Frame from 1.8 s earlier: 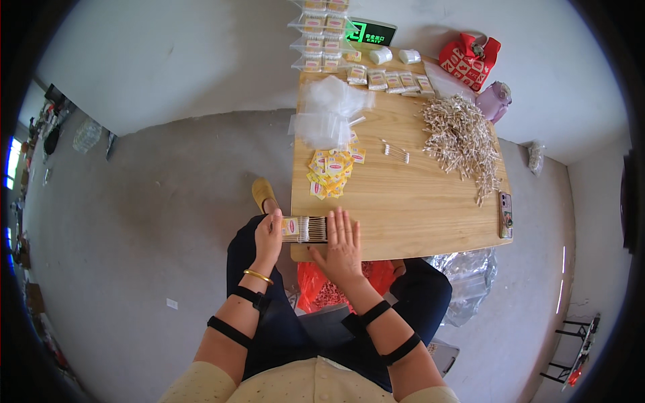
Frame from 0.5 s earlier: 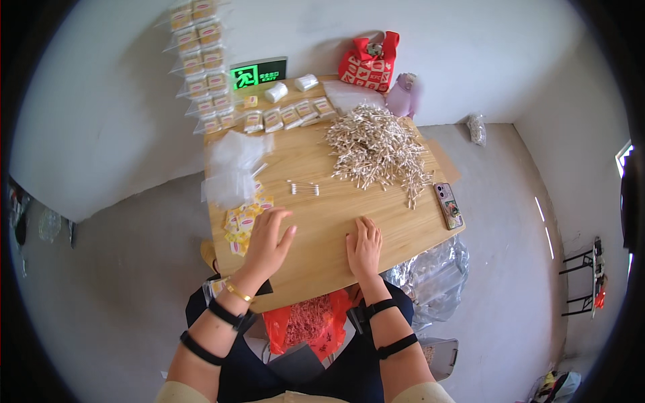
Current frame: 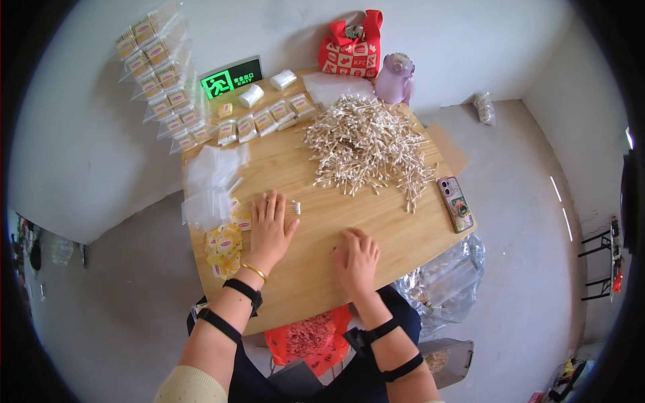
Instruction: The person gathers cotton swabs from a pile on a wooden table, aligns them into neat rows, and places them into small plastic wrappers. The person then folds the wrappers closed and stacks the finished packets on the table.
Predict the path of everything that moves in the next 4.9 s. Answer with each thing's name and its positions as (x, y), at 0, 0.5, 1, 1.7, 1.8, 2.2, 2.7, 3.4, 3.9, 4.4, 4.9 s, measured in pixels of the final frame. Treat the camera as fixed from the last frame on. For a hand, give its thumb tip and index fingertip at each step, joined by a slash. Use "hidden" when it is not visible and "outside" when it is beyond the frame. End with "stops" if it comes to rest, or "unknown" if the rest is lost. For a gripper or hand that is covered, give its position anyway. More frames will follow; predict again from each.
row of cotton swabs: (286, 208) (294, 236) (300, 252) (300, 255) (300, 257) (300, 254) (300, 247) stops
small handful of cotton swabs: hidden (324, 173) (285, 225) (302, 233) (302, 232) (300, 227) (299, 233) (300, 235) (295, 236) (297, 235) hidden
left hand: (296, 221)/(281, 193) (309, 259)/(287, 229) (317, 278)/(294, 246) (310, 270)/(292, 236) (309, 267)/(290, 234) (309, 248)/(287, 218) (306, 268)/(291, 234) (307, 266)/(294, 230) (290, 248)/(265, 215) (280, 241)/(268, 213) (278, 274)/(269, 246)
right hand: (341, 250)/(348, 231) (325, 179)/(321, 175) (286, 227)/(281, 223) (320, 222)/(310, 208) (324, 229)/(316, 215) (328, 248)/(324, 229) (316, 253)/(316, 228) (329, 249)/(328, 223) (318, 241)/(322, 218) (314, 228)/(313, 205) (308, 280)/(302, 257)

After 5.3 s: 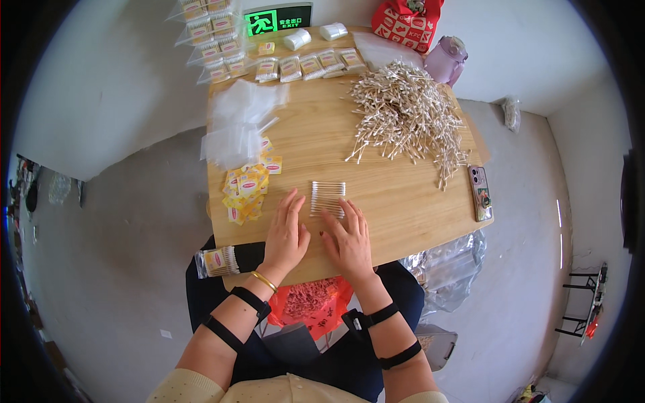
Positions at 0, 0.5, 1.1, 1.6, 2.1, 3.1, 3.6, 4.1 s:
left hand: (301, 227)/(301, 197) (303, 228)/(305, 199) (304, 229)/(306, 202) (305, 229)/(307, 204) (305, 229)/(308, 205) (305, 228)/(308, 204) (305, 228)/(308, 205) (321, 226)/(317, 199)
right hand: (325, 235)/(325, 210) (326, 226)/(326, 205) (329, 217)/(326, 199) (333, 206)/(329, 193) (333, 200)/(330, 189) (341, 183)/(337, 180) (333, 200)/(335, 198) (332, 198)/(333, 195)

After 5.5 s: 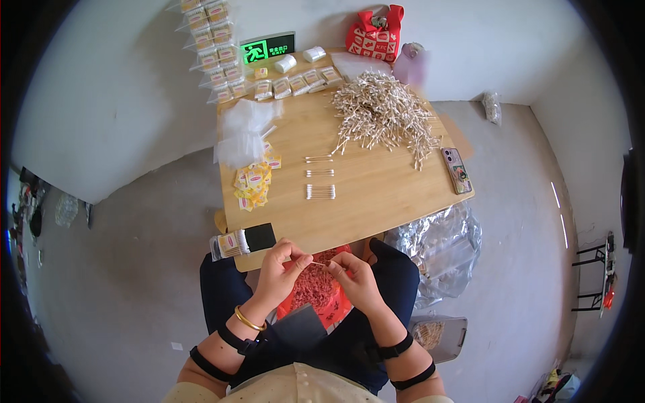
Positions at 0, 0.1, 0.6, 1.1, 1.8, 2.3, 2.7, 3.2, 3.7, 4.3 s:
row of cotton swabs: (321, 191) (321, 191) (321, 191) (321, 191) (321, 192) (316, 194) (320, 193) (317, 194) (316, 195) (269, 235)
left hand: (312, 258)/(304, 261) (315, 259)/(305, 260) (312, 171)/(310, 158) (317, 171)/(313, 171) (315, 210)/(295, 183) (325, 212)/(308, 181) (324, 213)/(310, 182) (319, 213)/(297, 183) (307, 216)/(286, 188) (216, 235)/(226, 248)
right hand: (327, 265)/(328, 267) (329, 267)/(330, 270) (337, 275)/(339, 265) (347, 263)/(346, 256) (320, 210)/(335, 175) (310, 211)/(324, 179) (321, 212)/(332, 177) (313, 211)/(328, 177) (311, 210)/(321, 179) (271, 245)/(270, 216)

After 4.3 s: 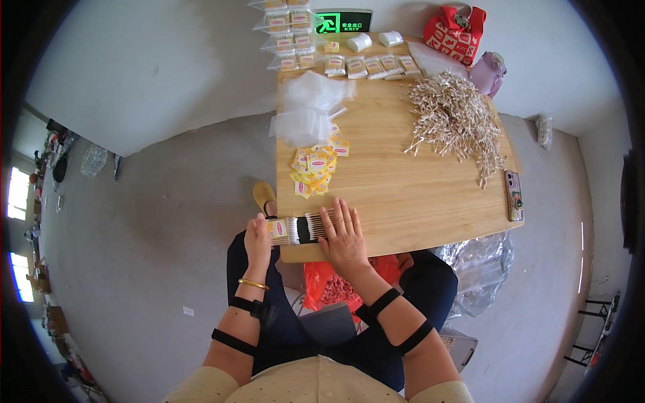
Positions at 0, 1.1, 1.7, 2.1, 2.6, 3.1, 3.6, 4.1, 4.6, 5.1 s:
clear swab packet with yellow label: (281, 231) (282, 230) (283, 230) (281, 230) (279, 231) (279, 232) (276, 232) (267, 232) (263, 231) (232, 236)
row of cotton swabs: (321, 226) (318, 227) (308, 227) (302, 229) (301, 229) (291, 232) hidden hidden hidden hidden
left hand: (260, 214)/(266, 229) (267, 214)/(268, 226) (264, 214)/(276, 223) (263, 213)/(275, 224) (259, 213)/(265, 229) (266, 214)/(271, 224) (278, 228)/(278, 225) (279, 228)/(279, 225) (277, 227)/(275, 222) (245, 232)/(246, 224)
right hand: (320, 236)/(325, 206) (315, 239)/(320, 209) (304, 240)/(308, 211) (288, 247)/(304, 211) (299, 248)/(317, 209) (286, 251)/(304, 213) (308, 241)/(308, 216) (301, 244)/(296, 225) (294, 242)/(290, 228) (264, 232)/(265, 230)

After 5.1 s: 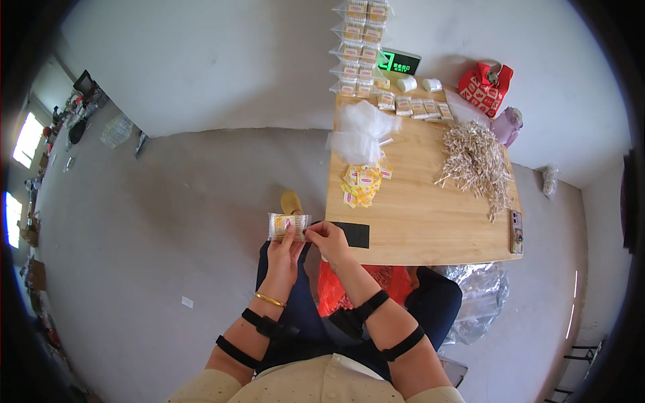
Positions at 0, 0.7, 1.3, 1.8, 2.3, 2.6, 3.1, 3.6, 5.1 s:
clear swab packet with yellow label: (288, 227) (326, 222) (387, 260) (393, 260) (382, 242) (368, 236) (368, 238) (365, 233) (374, 237)
left hand: (292, 227)/(291, 222) (330, 236)/(331, 219) (383, 266)/(383, 252) (387, 250)/(386, 247) (377, 234)/(372, 236) (368, 233)/(363, 234) (363, 242)/(352, 239) (365, 231)/(361, 221) (372, 247)/(374, 239)
right hand: (305, 232)/(306, 231) (352, 237)/(354, 235) (403, 265)/(406, 252) (410, 254)/(403, 246) (397, 234)/(395, 232) (375, 234)/(380, 236) (372, 245)/(383, 243) (372, 233)/(377, 234) (397, 218)/(396, 233)

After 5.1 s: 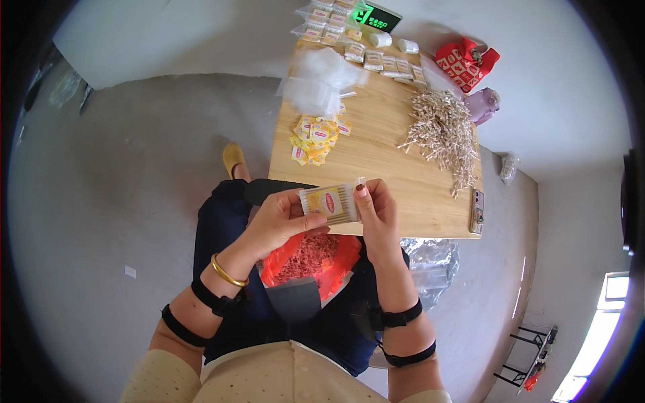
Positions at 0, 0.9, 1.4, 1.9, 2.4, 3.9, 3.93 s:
clear swab packet with yellow label: (330, 204) (376, 188) (372, 194) (368, 228) (419, 333) (353, 149) (352, 133)
left hand: (327, 216)/(329, 206) (322, 231)/(315, 215) (321, 232)/(320, 223) (369, 230)/(357, 188) (420, 356)/(451, 345) (347, 160)/(339, 155) (347, 133)/(340, 129)
right hand: (359, 183)/(356, 200) (384, 186)/(384, 203) (383, 187)/(386, 203) (388, 238)/(380, 229) (413, 325)/(422, 293) (373, 174)/(371, 167) (372, 170)/(369, 164)

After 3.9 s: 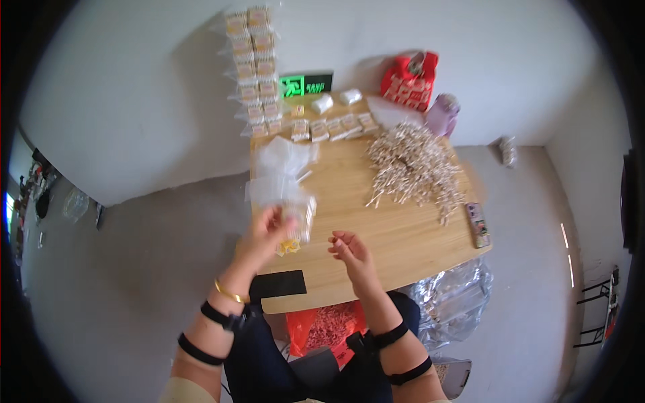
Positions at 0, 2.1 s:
clear swab packet with yellow label: (298, 218) (289, 129)
left hand: (292, 221)/(289, 218) (289, 127)/(278, 128)
right hand: (332, 242)/(331, 235) (296, 146)/(290, 116)

